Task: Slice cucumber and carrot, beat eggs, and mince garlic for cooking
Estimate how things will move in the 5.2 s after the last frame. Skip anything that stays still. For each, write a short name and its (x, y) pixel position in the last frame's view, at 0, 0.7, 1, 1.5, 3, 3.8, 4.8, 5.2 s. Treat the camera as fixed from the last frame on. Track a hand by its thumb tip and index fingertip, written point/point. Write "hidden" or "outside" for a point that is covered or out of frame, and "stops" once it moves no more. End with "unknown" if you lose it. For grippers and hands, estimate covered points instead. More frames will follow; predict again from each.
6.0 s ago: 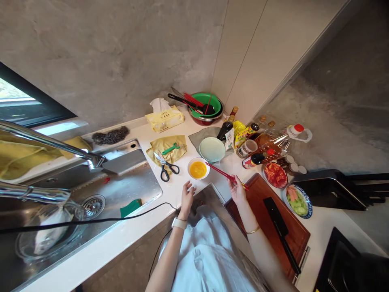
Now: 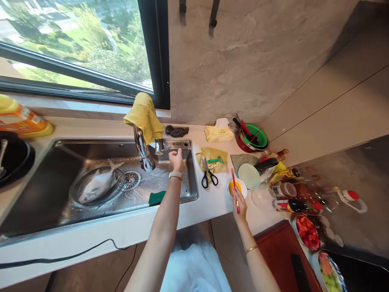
left hand: (182, 153)/(180, 157) (161, 204)/(160, 209) outside unknown
right hand: (233, 196)/(230, 190) (239, 201)/(239, 193) outside unknown

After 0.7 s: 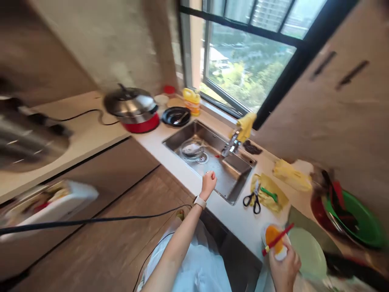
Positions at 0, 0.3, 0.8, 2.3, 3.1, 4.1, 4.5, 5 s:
left hand: (214, 178)/(213, 179) (157, 197)/(159, 194) outside outside outside outside outside outside
right hand: (270, 245)/(275, 238) (172, 205)/(172, 194) outside outside outside outside outside outside

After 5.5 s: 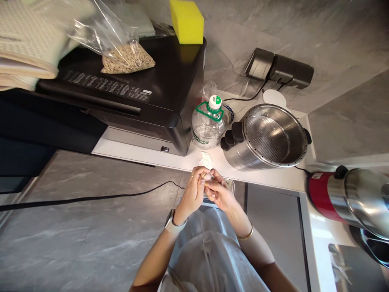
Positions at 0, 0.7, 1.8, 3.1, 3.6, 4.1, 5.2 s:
garlic clove: (207, 178) (208, 181) (220, 191) stops
left hand: (202, 179)/(209, 172) (196, 179)/(204, 172) (207, 180)/(210, 174) (218, 190)/(221, 188) (216, 189)/(219, 189) (216, 188)/(220, 190) (216, 191)/(218, 195)
right hand: (206, 183)/(211, 179) (207, 184)/(206, 179) (219, 191)/(218, 183) (220, 184)/(217, 184) (220, 184)/(213, 188) (215, 189)/(212, 182) (217, 185)/(214, 185)

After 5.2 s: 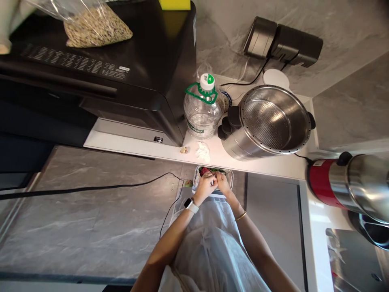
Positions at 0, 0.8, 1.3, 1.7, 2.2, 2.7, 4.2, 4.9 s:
left hand: (214, 181)/(215, 184) (215, 180)/(217, 183) (213, 181)/(215, 182) (208, 175)/(209, 176) (216, 180)/(219, 180) (217, 182)/(219, 183) (214, 182)/(217, 182) (212, 181)/(215, 184)

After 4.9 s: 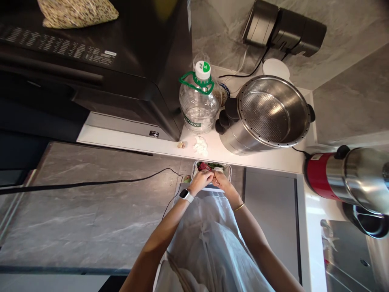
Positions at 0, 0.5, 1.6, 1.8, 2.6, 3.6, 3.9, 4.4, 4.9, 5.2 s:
left hand: (210, 176)/(213, 178) (206, 172)/(209, 173) (213, 172)/(215, 171) (213, 171)/(216, 170) (215, 176)/(215, 179) (214, 176)/(216, 176) (213, 176)/(216, 178) (210, 172)/(212, 174) (214, 176)/(217, 175) (212, 174)/(214, 176)
right hand: (210, 168)/(215, 175) (213, 169)/(212, 176) (216, 169)/(214, 187) (216, 172)/(213, 179) (217, 176)/(214, 176) (220, 175)/(214, 177) (220, 174)/(216, 175) (214, 180)/(213, 180) (217, 171)/(216, 176) (214, 171)/(214, 176)

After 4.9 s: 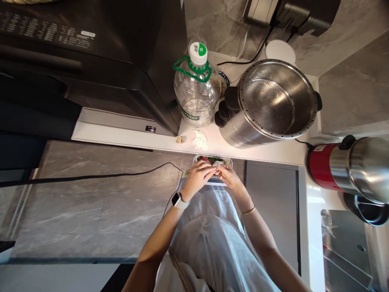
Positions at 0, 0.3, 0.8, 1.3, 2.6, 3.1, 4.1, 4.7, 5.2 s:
left hand: (214, 170)/(218, 169) (212, 168)/(215, 170) (213, 169)/(216, 171) (211, 170)/(215, 170) (212, 166)/(214, 166) (207, 163)/(210, 162) (220, 170)/(222, 165) (215, 167)/(220, 162) (213, 167)/(217, 166)
right hand: (217, 165)/(216, 170) (214, 166)/(215, 170) (214, 165)/(215, 171) (214, 165)/(214, 171) (217, 167)/(217, 165) (220, 168)/(218, 161) (225, 158)/(217, 157) (219, 165)/(218, 161) (217, 165)/(217, 160)

